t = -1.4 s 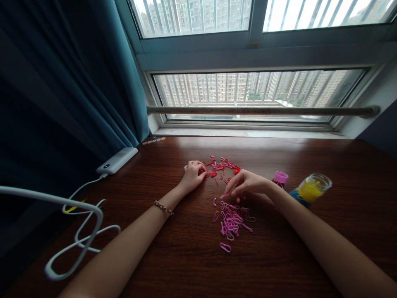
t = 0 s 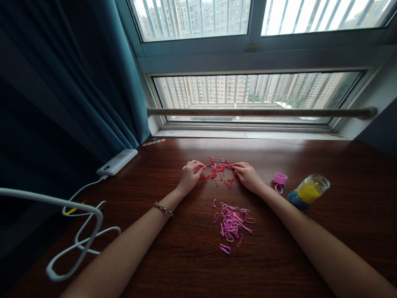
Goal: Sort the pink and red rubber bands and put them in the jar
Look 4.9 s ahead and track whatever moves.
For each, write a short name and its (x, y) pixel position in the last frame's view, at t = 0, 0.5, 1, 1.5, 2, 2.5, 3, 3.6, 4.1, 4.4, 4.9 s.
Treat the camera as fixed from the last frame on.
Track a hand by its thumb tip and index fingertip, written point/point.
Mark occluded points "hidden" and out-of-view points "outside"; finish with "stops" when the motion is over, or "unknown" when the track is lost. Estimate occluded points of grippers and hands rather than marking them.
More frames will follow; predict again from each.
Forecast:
left hand: (205, 168)/(206, 169) (237, 205)/(236, 204) (217, 175)/(219, 178) (204, 172)/(202, 174) (220, 179)/(219, 181) (212, 171)/(212, 173) (209, 169)/(209, 171) (211, 170)/(210, 171) (227, 189)/(227, 190) (237, 214)/(241, 215) (236, 216)/(237, 218)
right hand: (236, 170)/(229, 168) (239, 166)/(233, 166) (237, 167)/(235, 166) (224, 181)/(225, 185) (220, 171)/(217, 168) (231, 164)/(229, 164) (232, 162)/(231, 161) (226, 171)/(225, 170) (224, 169)/(222, 170) (224, 174)/(217, 174) (228, 168)/(225, 170)

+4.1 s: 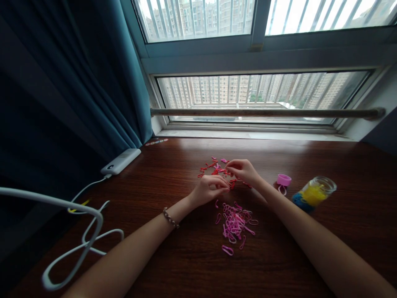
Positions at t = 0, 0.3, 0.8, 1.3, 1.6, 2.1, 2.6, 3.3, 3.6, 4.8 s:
left hand: (229, 190)/(230, 191) (240, 215)/(244, 217) (239, 218)/(239, 220) (234, 203)/(226, 205) (207, 171)/(213, 168) (212, 176)/(218, 169) (221, 180)/(222, 179) (243, 227)/(244, 225) (220, 178)/(221, 179) (207, 161)/(213, 158)
right hand: (226, 170)/(225, 171) (226, 174)/(220, 175) (230, 169)/(227, 170) (224, 174)/(221, 175) (226, 168)/(226, 169) (223, 191)/(221, 197) (227, 167)/(223, 163) (234, 157)/(233, 158) (239, 202)/(239, 202) (236, 209)/(236, 216)

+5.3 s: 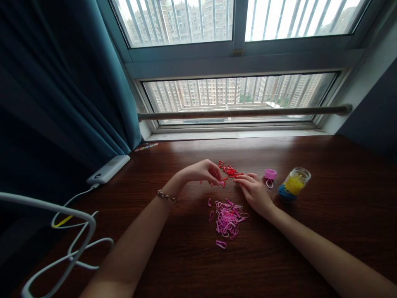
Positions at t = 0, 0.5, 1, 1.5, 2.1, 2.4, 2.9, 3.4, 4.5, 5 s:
pile of pink rubber bands: (229, 219) (229, 219) (229, 219) (229, 219) (229, 219) (228, 219) (228, 228) stops
pile of red rubber bands: (228, 172) (228, 172) (228, 172) (228, 172) (228, 172) (228, 172) (228, 172) (216, 171) (210, 174) (215, 176)
left hand: (221, 186)/(223, 183) (211, 165)/(211, 166) (207, 165)/(207, 167) (202, 154)/(202, 154) (226, 216)/(227, 216) (214, 205)/(217, 194) (219, 219)/(225, 203) (218, 177)/(219, 171) (204, 162)/(207, 157) (208, 165)/(205, 157)
right hand: (241, 184)/(234, 182) (238, 176)/(231, 173) (217, 163)/(213, 164) (216, 168)/(208, 168) (229, 178)/(227, 174) (241, 210)/(236, 205) (241, 224)/(232, 215) (213, 181)/(213, 169) (217, 172)/(211, 174) (220, 170)/(215, 169)

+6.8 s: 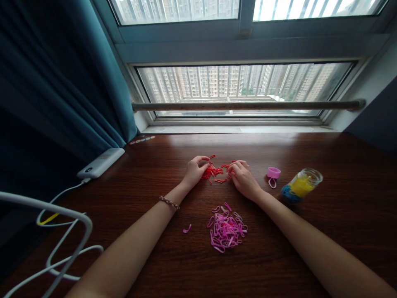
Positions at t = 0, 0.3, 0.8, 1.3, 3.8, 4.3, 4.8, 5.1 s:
clear jar with yellow and blue bands: (302, 185) (302, 185) (302, 185) (302, 185) (302, 185) (299, 192) (293, 210) (292, 213)
left hand: (208, 163)/(210, 160) (214, 168)/(214, 167) (209, 162)/(207, 158) (211, 164)/(212, 165) (224, 266)/(221, 214) (241, 245)/(245, 219) (233, 230)/(235, 223) (229, 221)/(228, 215)
right hand: (231, 173)/(228, 174) (235, 168)/(231, 166) stops

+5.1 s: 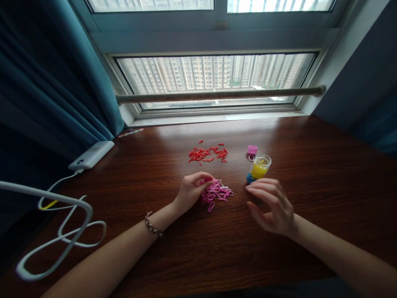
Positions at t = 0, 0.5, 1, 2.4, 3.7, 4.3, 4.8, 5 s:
clear jar with yellow and blue bands: (259, 170) (259, 170) (259, 170) (255, 169) (247, 171) (248, 168) stops
left hand: (213, 183)/(213, 180) (211, 179)/(213, 180) (211, 180)/(210, 179) (219, 197)/(218, 190) (214, 201)/(215, 179) (211, 187)/(219, 185) (210, 181)/(210, 178) (209, 178)/(209, 175)
right hand: (249, 201)/(252, 187) (212, 190)/(211, 181) (214, 194)/(210, 182) (246, 177)/(255, 161) (249, 179)/(243, 163) (249, 178)/(246, 160) stops

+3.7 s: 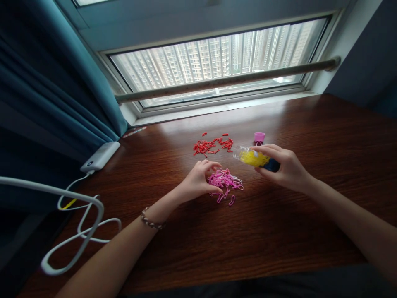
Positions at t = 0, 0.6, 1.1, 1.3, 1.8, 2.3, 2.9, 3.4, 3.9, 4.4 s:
clear jar with yellow and blue bands: (256, 158) (257, 155) (258, 153) (258, 154) (258, 154) (237, 173) (188, 169) (195, 174) (198, 178) (200, 178)
pile of pink rubber bands: (225, 182) (226, 182) (223, 183) (223, 183) (223, 183) (223, 183) (213, 183) (225, 182) (221, 185) (221, 187)
left hand: (223, 191)/(222, 169) (219, 177)/(227, 175) (217, 172)/(217, 169) (216, 169)/(216, 166) (207, 160)/(206, 157) (224, 175)/(224, 159) (195, 174)/(189, 161) (198, 180)/(196, 165) (205, 185)/(201, 168) (205, 186)/(203, 169)
right hand: (259, 167)/(251, 150) (259, 165)/(255, 146) (259, 164)/(256, 145) (259, 164)/(256, 145) (259, 165)/(255, 146) (239, 183)/(236, 161) (210, 194)/(212, 182) (216, 170)/(218, 171) (210, 173)/(212, 173) (217, 173)/(218, 171)

